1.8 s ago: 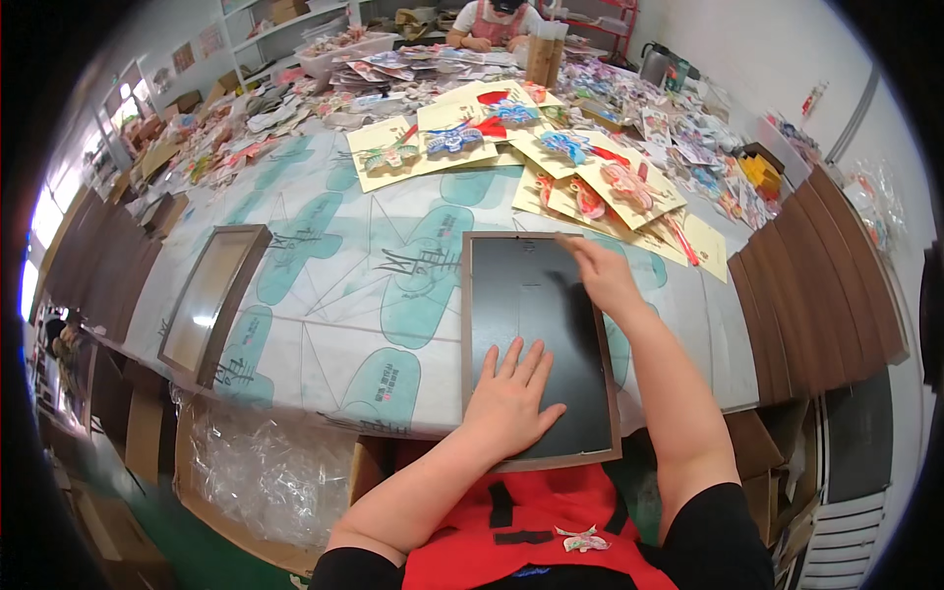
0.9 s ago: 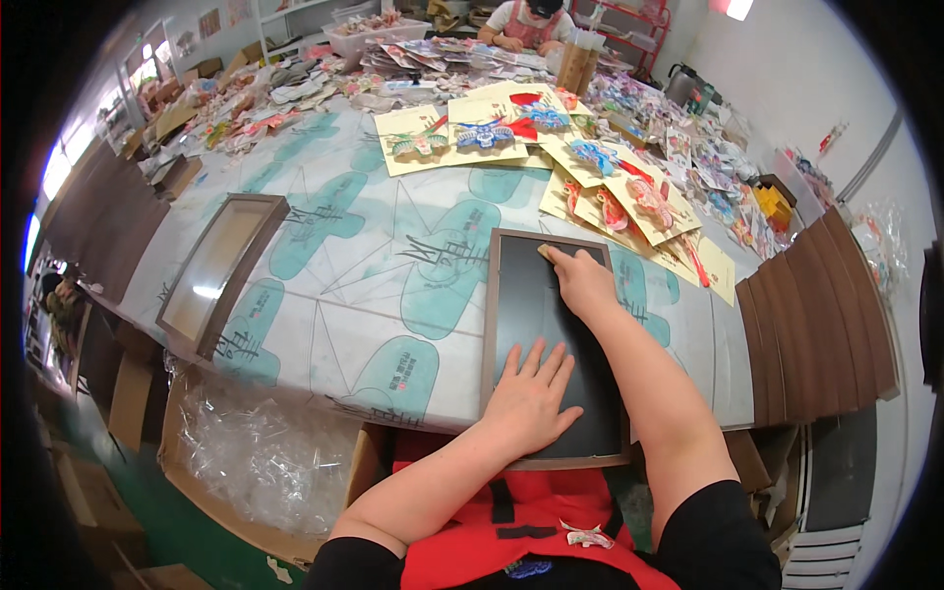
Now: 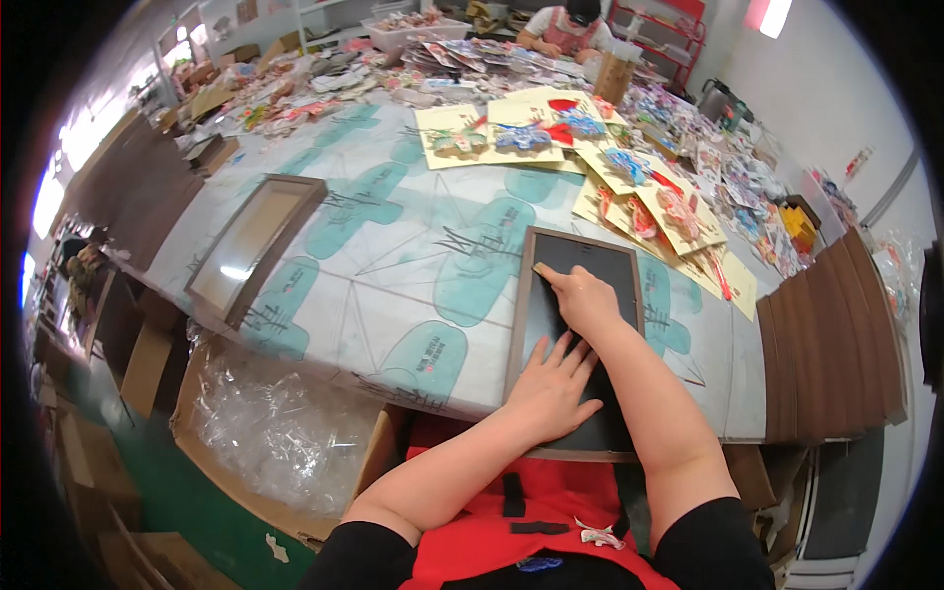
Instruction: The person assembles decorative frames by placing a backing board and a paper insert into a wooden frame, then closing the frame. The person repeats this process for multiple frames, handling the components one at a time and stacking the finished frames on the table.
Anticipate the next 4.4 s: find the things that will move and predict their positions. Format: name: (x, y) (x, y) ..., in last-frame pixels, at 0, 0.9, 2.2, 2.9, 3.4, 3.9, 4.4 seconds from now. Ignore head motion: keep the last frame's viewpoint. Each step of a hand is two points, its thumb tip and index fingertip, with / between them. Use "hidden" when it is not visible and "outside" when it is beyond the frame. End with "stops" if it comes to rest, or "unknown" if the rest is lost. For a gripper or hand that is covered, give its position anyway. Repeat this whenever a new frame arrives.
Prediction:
flat wooden stick: (541, 271) (540, 372) (644, 301) (630, 300) (632, 381) (649, 379) (672, 397)
left hand: (597, 404)/(595, 348) (569, 465)/(576, 420) (580, 460)/(584, 420) (578, 458)/(580, 421) (576, 458)/(582, 420) stops
right hand: (558, 289)/(543, 271) (570, 393)/(549, 371) (652, 315)/(649, 310) (634, 324)/(634, 305) (636, 399)/(636, 383) (645, 402)/(650, 384) (668, 408)/(666, 392)

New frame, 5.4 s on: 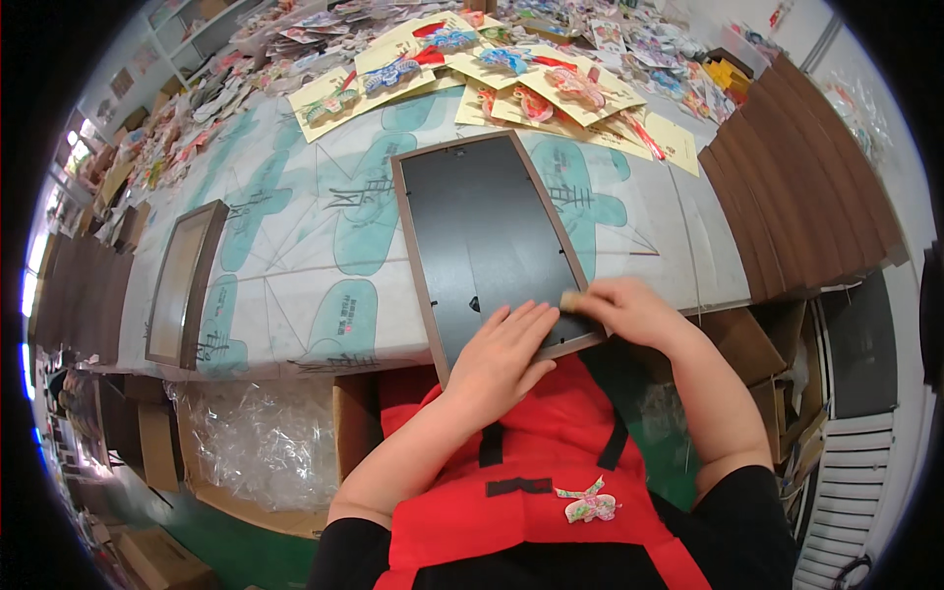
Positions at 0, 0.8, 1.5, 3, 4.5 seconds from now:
flat wooden stick: (578, 302) (616, 241) stops
left hand: (541, 360)/(542, 308) (429, 306)/(411, 266) (434, 307)/(413, 267) (400, 201)/(383, 184) (416, 201)/(401, 184)
right hand: (583, 299)/(593, 304) (564, 250)/(558, 224) (570, 294)/(571, 241) (559, 259)/(561, 223) (525, 165)/(529, 162)

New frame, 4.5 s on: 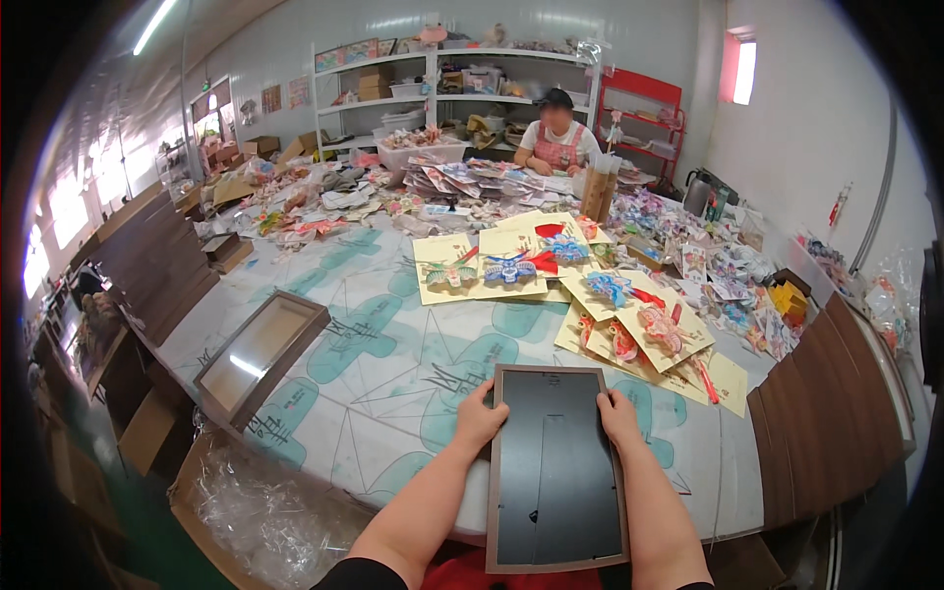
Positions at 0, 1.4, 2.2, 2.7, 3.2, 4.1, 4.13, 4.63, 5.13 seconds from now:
wooden frame with goldfish kite insert: (556, 466) (557, 470) (560, 467) (558, 468) (558, 469) (553, 472) (553, 472) (559, 469) (592, 458)
left hand: (504, 406)/(494, 382) (501, 404)/(493, 380) (502, 403)/(495, 380) (501, 403)/(495, 379) (502, 404)/(497, 382) (490, 503)/(483, 465) (491, 503)/(484, 465) (485, 531)/(480, 507) (522, 572)/(538, 544)
right hand: (601, 395)/(603, 391) (602, 416)/(597, 394) (614, 487)/(617, 452) (615, 491)/(616, 452) (613, 491)/(614, 451) (595, 551)/(617, 498) (595, 552)/(618, 498) (588, 559)/(623, 508) (588, 556)/(621, 511)

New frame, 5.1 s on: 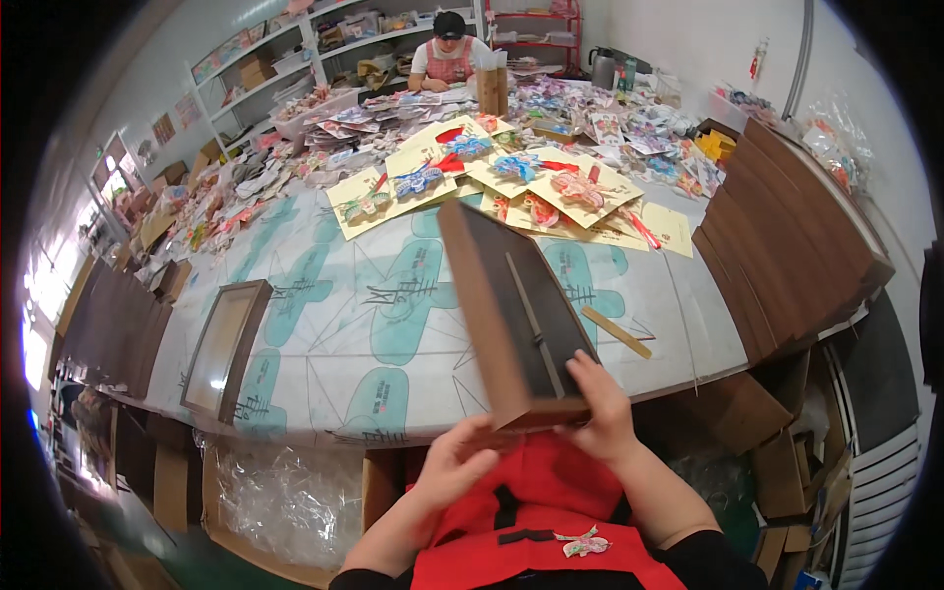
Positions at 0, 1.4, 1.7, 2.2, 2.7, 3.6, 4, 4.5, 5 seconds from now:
wooden frame with goldfish kite insert: (524, 317) (515, 285) (504, 304) (533, 306) (573, 294) (824, 193) (852, 176) (826, 177) hidden
left hand: (494, 452)/(501, 418) (582, 390)/(589, 330) (525, 256)/(477, 191) (566, 251)/(525, 186) (596, 251)/(573, 175) (506, 419)/(525, 395) (418, 410)/(425, 389) (346, 402)/(344, 381) (247, 406)/(222, 404)
right hand: (562, 422)/(572, 363) (609, 413)/(590, 364) (601, 427)/(581, 379) (622, 430)/(606, 378) (649, 430)/(638, 375) (900, 303)/(882, 283) (913, 227)/(902, 226) (903, 228)/(893, 228) (822, 329)/(812, 341)

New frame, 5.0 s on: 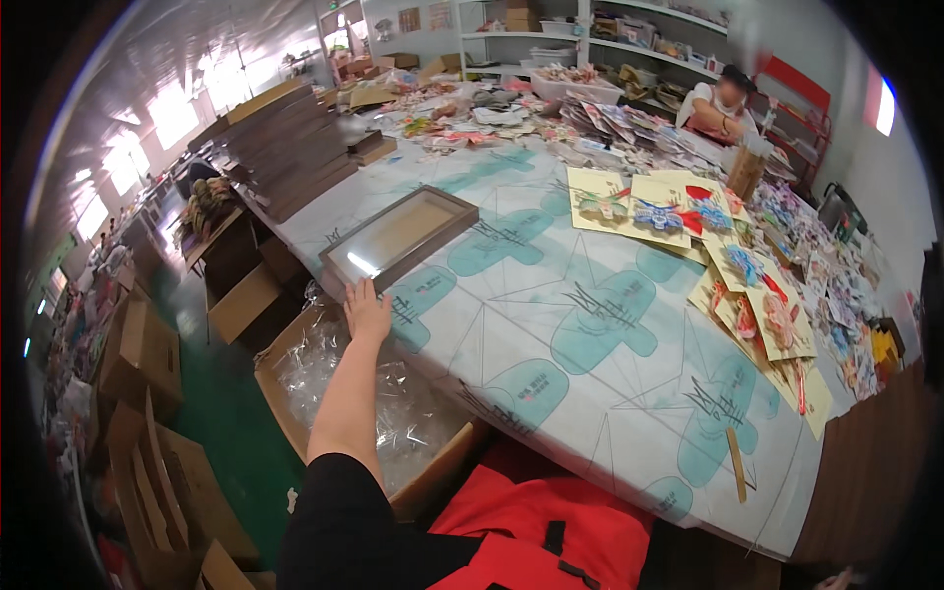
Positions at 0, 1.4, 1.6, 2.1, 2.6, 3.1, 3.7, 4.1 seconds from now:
empty wooden frame with black backing: (400, 239) (510, 260) (605, 333) (642, 380) (637, 386) (664, 422) (655, 420) (653, 418)
long thin metal blade: (772, 511) (772, 511) (772, 511) (772, 511) (783, 507) (848, 522) (743, 465) (743, 470)
clear plastic wrap: (400, 239) (510, 260) (605, 333) (642, 380) (637, 386) (664, 422) (655, 420) (653, 418)
left hand: (389, 298)/(365, 280) (459, 349)/(435, 305) (517, 403)/(539, 373) (568, 458)/(585, 448) (567, 475)/(592, 454) (626, 498)/(667, 450) (580, 473)/(600, 403) (581, 473)/(601, 402)

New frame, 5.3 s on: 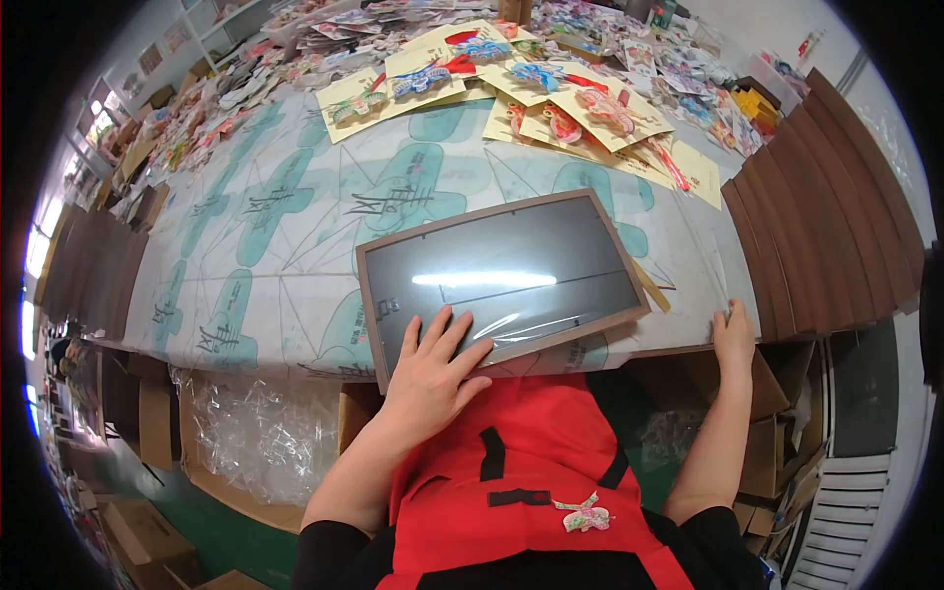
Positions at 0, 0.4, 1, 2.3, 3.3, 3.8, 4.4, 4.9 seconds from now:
empty wooden frame with black backing: (501, 285) (503, 285) (500, 285) (493, 283) (488, 295) (484, 298) (480, 302) (604, 147)
clear plastic wrap: (501, 289) (506, 296) (517, 279) (330, 312) (352, 356) (342, 389) (443, 398) (578, 245)
left hand: (483, 380)/(487, 344) (488, 379)/(492, 337) (516, 319)/(526, 293) (211, 344)/(215, 357) (410, 402)/(396, 382) (391, 410)/(390, 414) (461, 399)/(454, 385) (586, 292)/(603, 253)
right hand: (722, 309)/(728, 306) (575, 346)/(574, 324) (600, 300)/(609, 279) (631, 287)/(617, 260) (631, 286)/(616, 261) (630, 293)/(614, 268) (559, 331)/(563, 300) (596, 323)/(632, 245)

